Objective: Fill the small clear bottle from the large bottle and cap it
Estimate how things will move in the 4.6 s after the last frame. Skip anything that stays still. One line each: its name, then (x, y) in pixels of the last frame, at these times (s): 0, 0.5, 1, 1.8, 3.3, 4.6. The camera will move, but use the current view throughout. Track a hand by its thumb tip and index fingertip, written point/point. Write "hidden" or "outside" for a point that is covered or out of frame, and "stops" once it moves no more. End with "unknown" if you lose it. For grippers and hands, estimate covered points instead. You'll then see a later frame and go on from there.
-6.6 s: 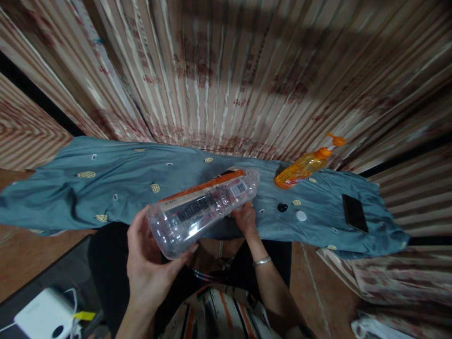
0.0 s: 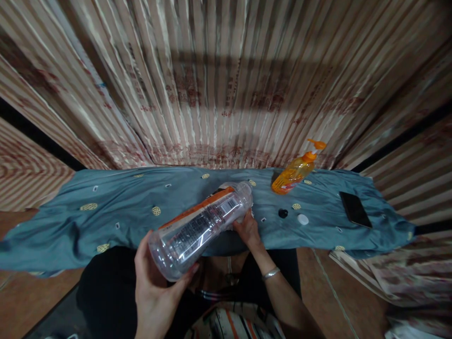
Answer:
left hand: (197, 255)/(154, 233) (195, 257)/(152, 232) (191, 263)/(152, 236) (189, 258)/(153, 236) stops

